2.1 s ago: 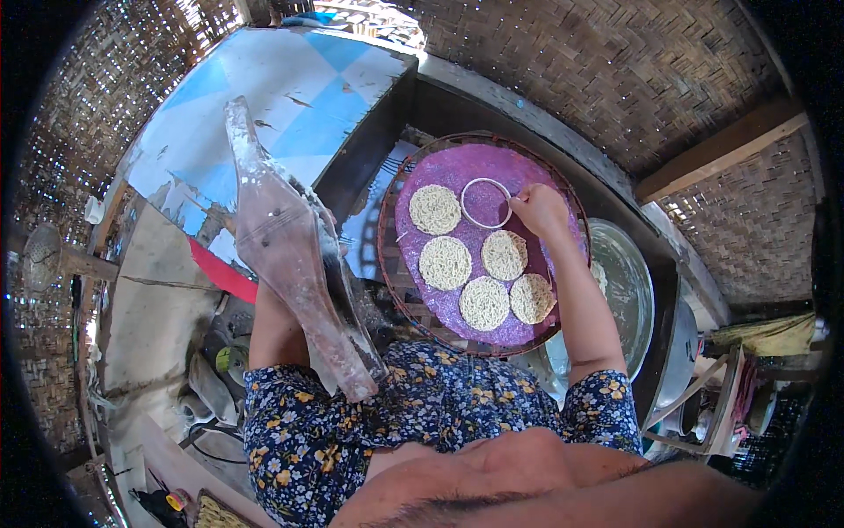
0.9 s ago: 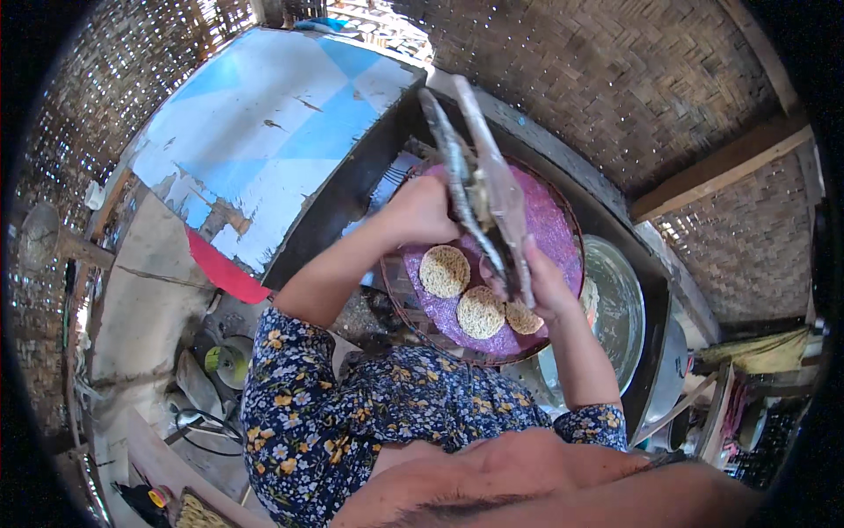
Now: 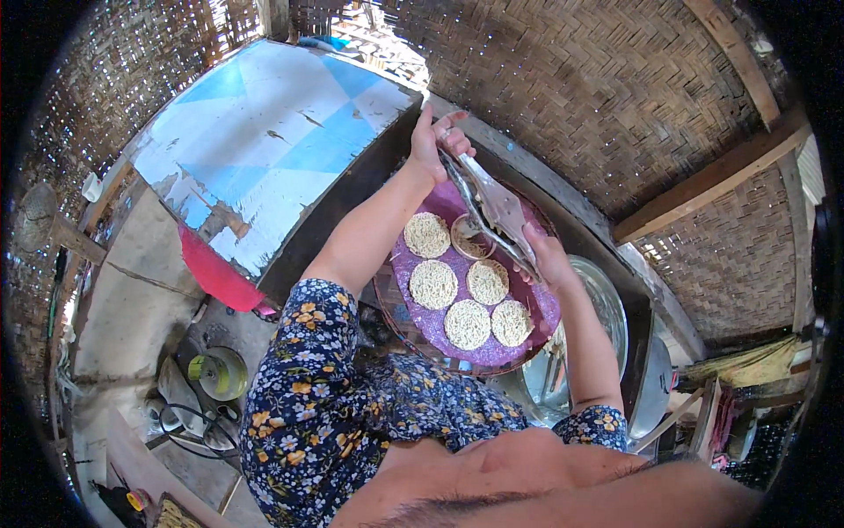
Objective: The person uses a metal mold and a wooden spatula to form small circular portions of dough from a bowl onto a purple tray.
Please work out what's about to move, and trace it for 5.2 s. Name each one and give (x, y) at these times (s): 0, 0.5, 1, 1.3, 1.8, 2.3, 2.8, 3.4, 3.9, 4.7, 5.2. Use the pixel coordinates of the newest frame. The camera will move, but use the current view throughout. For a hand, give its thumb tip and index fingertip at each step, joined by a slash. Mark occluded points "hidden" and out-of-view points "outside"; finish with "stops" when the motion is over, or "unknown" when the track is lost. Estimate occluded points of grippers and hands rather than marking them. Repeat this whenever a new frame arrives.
metal mold barrel with handles: (483, 219) (490, 231) (494, 204) (541, 264) (552, 331) (547, 311) (470, 323) (431, 365) (441, 342) (528, 296) (506, 280)
mold plunger with handles: (501, 211) (508, 227) (515, 194) (565, 268) (608, 373) (622, 321) (549, 337) (503, 349) (509, 355) (483, 350) (461, 333)
wooden spatula: (553, 367) (553, 367) (553, 367) (553, 367) (553, 367) (553, 367) (541, 355) (543, 354) (532, 352) (612, 334) (622, 355)
left hand: (428, 105)/(464, 116) (432, 128)/(463, 144) (507, 209)/(505, 186) (525, 271)/(520, 261) (530, 333)/(529, 317) (590, 316)/(591, 293) (496, 322)/(495, 296) (468, 372)/(441, 336) (472, 362)/(450, 331) (536, 305)/(531, 283) (510, 277)/(500, 262)
right hand: (526, 227)/(516, 255) (534, 247)/(532, 270) (545, 227)/(522, 252) (569, 231)/(587, 206) (632, 352)/(650, 327) (628, 349)/(641, 334) (544, 358)/(543, 358) (540, 358)/(540, 351) (532, 362)/(529, 355) (620, 348)/(618, 327) (618, 348)/(623, 334)

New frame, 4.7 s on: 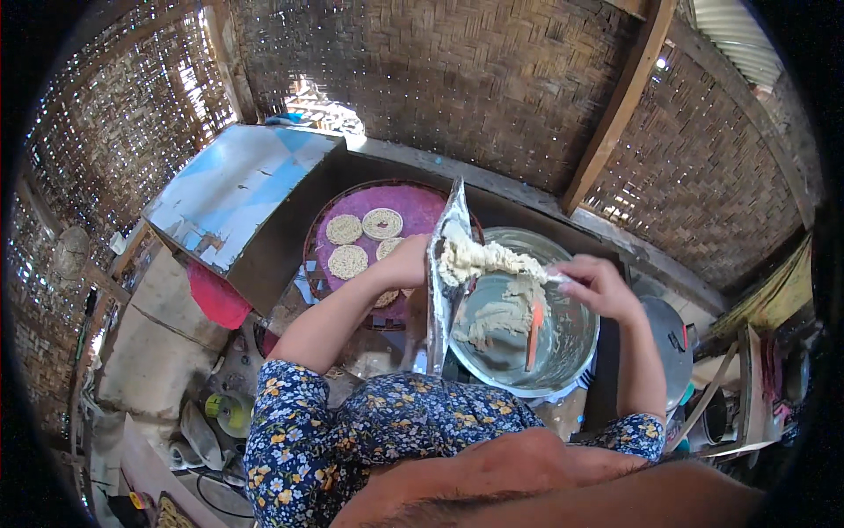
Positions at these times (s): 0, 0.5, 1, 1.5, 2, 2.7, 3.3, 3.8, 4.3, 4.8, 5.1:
metal mold barrel with handles: (446, 264) (436, 263) (453, 262) (408, 239) (460, 255) (526, 246) (497, 229) (492, 219) (459, 196) (416, 187) (416, 182)
mold plunger with handles: (415, 323) (406, 321) (415, 318) (413, 305) (426, 312) (496, 321) (484, 290) (480, 289) (495, 275) (470, 251) (495, 239)
wooden spatula: (534, 271) (511, 265) (516, 259) (504, 251) (526, 248) (540, 232) (538, 262) (536, 275) (577, 254) (508, 276) (526, 290)
left hand: (452, 268)/(450, 253) (434, 257)/(429, 250) (446, 266)/(436, 256) (427, 237)/(438, 221) (453, 252)/(447, 247) (532, 250)/(542, 239) (510, 228)/(516, 218) (501, 222)/(510, 216) (483, 219)/(483, 209) (432, 190)/(442, 190) (456, 190)/(451, 182)
right hand: (561, 289)/(553, 269) (531, 275)/(522, 253) (530, 265)/(522, 253) (535, 266)/(543, 248) (550, 259)/(553, 246) (556, 273)/(554, 266) (553, 285)/(564, 281) (551, 292)/(560, 286) (575, 289)/(578, 282) (520, 307)/(525, 298) (538, 321)/(538, 315)

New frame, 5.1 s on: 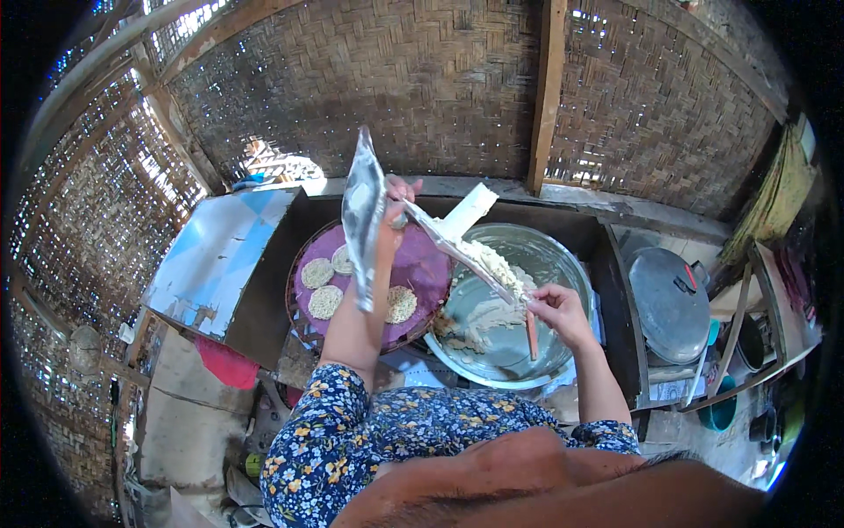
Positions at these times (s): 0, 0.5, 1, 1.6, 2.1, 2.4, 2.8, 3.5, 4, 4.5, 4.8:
metal mold barrel with handles: (364, 209) (461, 262) (384, 247) (310, 277) (355, 268) (371, 262) (360, 219) (378, 245) (376, 240) (316, 277) (283, 307)
mold plunger with handles: (455, 240) (479, 209) (430, 213) (413, 302) (370, 237) (352, 241) (389, 197) (393, 223) (390, 213) (295, 258) (252, 300)
white ring: (343, 259) (343, 259) (343, 259) (343, 259) (343, 259) (343, 259) (343, 259) (343, 259) (343, 259) (343, 259) (365, 256)
wooden spatula: (508, 280) (512, 275) (533, 299) hidden hidden hidden (496, 326) stops
left hand: (403, 205)/(398, 199) (468, 248)/(466, 223) (393, 220)/(391, 189) (340, 257)/(339, 214) (365, 294)/(364, 266) (378, 298)/(380, 263) (334, 198)/(356, 174) (327, 182)/(342, 187) (316, 177)/(345, 169) (308, 252)/(314, 241) (290, 290)/(286, 280)
right hand: (528, 307)/(528, 300) (527, 302)/(529, 303) (548, 305)/(554, 302) (485, 281)/(429, 287) (379, 294)/(371, 219) (364, 296)/(349, 238) (418, 238)/(414, 243) (417, 236)/(422, 264) (414, 231)/(419, 244) (396, 247)/(408, 249) (408, 255)/(420, 256)

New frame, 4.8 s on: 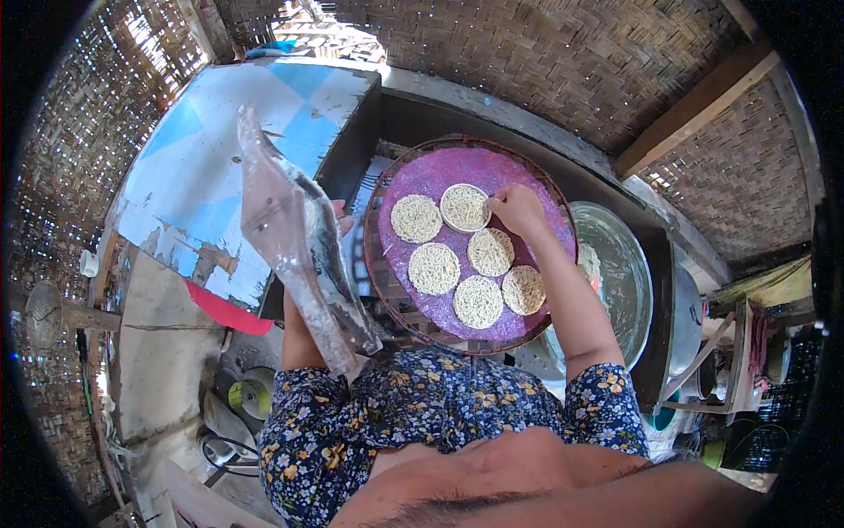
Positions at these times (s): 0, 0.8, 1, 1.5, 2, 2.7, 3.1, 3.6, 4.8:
metal mold barrel with handles: (323, 244) (287, 248) (282, 251) (285, 250) (308, 256) (489, 286) (500, 295) (495, 268) (472, 249)
mold plunger with handles: (277, 231) (237, 243) (234, 240) (235, 243) (257, 252) (539, 279) (535, 281) (520, 251) (501, 240)
white ring: (466, 207) (553, 252) (554, 254) (476, 298) stops
round purple tray: (471, 246) (471, 246) (471, 246) (472, 244) (460, 231) stops
left hand: (337, 223)/(329, 205) (320, 219)/(312, 199) (322, 219)/(314, 199) (320, 224)/(314, 202) (336, 240)/(329, 216) (451, 134)/(515, 143) (453, 162)/(487, 172) (449, 139)/(476, 151) (499, 281)/(500, 235)
right hand: (490, 203)/(499, 205) (572, 255)/(578, 261) (571, 257)/(578, 265) (571, 250)/(565, 256) (508, 338)/(497, 334) (580, 320)/(530, 322) (567, 309)/(539, 325) (553, 292)/(540, 313) (539, 300)/(533, 277)

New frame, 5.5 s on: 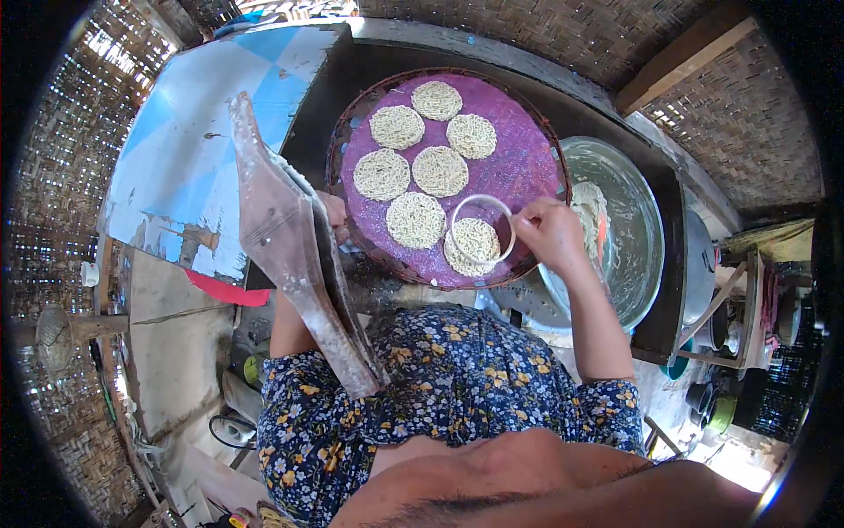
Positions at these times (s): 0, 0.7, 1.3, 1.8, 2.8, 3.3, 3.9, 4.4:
metal mold barrel with handles: (330, 251) (334, 248) (422, 371) (620, 271) (499, 323) (390, 425) (369, 436) (405, 328)
mold plunger with handles: (283, 235) (286, 235) (361, 228) (719, 234) (611, 226) (488, 278) (473, 321) (485, 326)
white ring: (483, 230) (495, 192) (510, 207) stops
wooden spatula: (606, 286) (606, 286) (606, 286) (605, 277) (603, 258) (603, 241) (553, 265) (612, 254)
left hand: (319, 205)/(328, 212) (321, 208)/(329, 205) (454, 238)/(439, 215) (628, 236)/(623, 213) (525, 268)/(522, 246) (387, 400)/(372, 365) (377, 422)/(351, 394) (432, 285)/(414, 257)
right hand: (519, 221)/(525, 222) (530, 192)/(540, 188) (532, 434)/(558, 400) (686, 264)/(734, 226) (575, 234)/(577, 218) (602, 245)/(594, 239) (554, 267)/(544, 263) (618, 257)/(606, 259)

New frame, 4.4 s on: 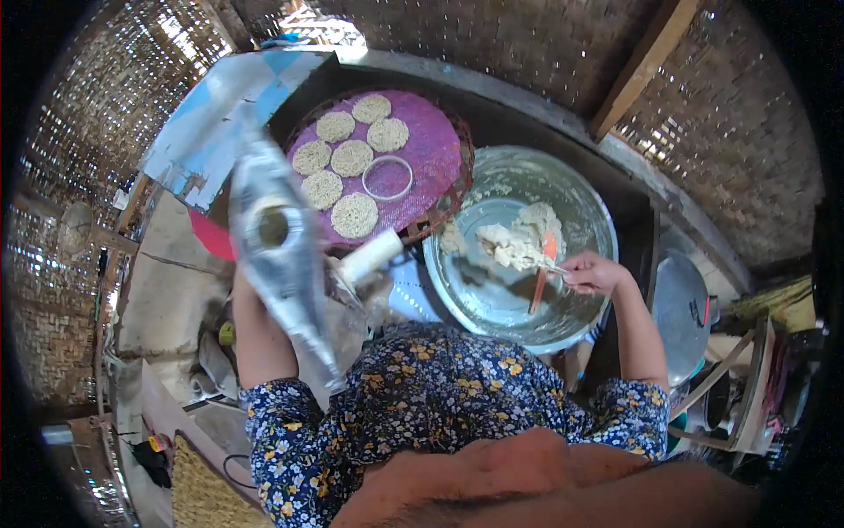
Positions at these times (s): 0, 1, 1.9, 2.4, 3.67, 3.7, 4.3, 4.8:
metal mold barrel with handles: (277, 244) (453, 185) (460, 180) (471, 189) (496, 178) (495, 176) (499, 174) (475, 163)
mold plunger with handles: (350, 275) (416, 255) (425, 252) (425, 252) (456, 243) (456, 241) (465, 246) (458, 242)
wooden spatula: (541, 263) (574, 207) (589, 199) (576, 185) (509, 162) (511, 158) (551, 159) (544, 168)
left hand: (299, 216)/(301, 200) (451, 193)/(445, 180) (477, 177)/(485, 161) (476, 193)/(472, 180) (507, 186)/(512, 162) (503, 184)/(508, 160) (503, 176)/(513, 152) (490, 182)/(496, 151)
right hand: (563, 277)/(552, 281) (601, 219)/(604, 212) (609, 217)/(619, 202) (596, 192)/(602, 186) (540, 195)/(545, 187) (542, 194)/(547, 186) (563, 187)/(571, 186) (563, 201)/(571, 199)

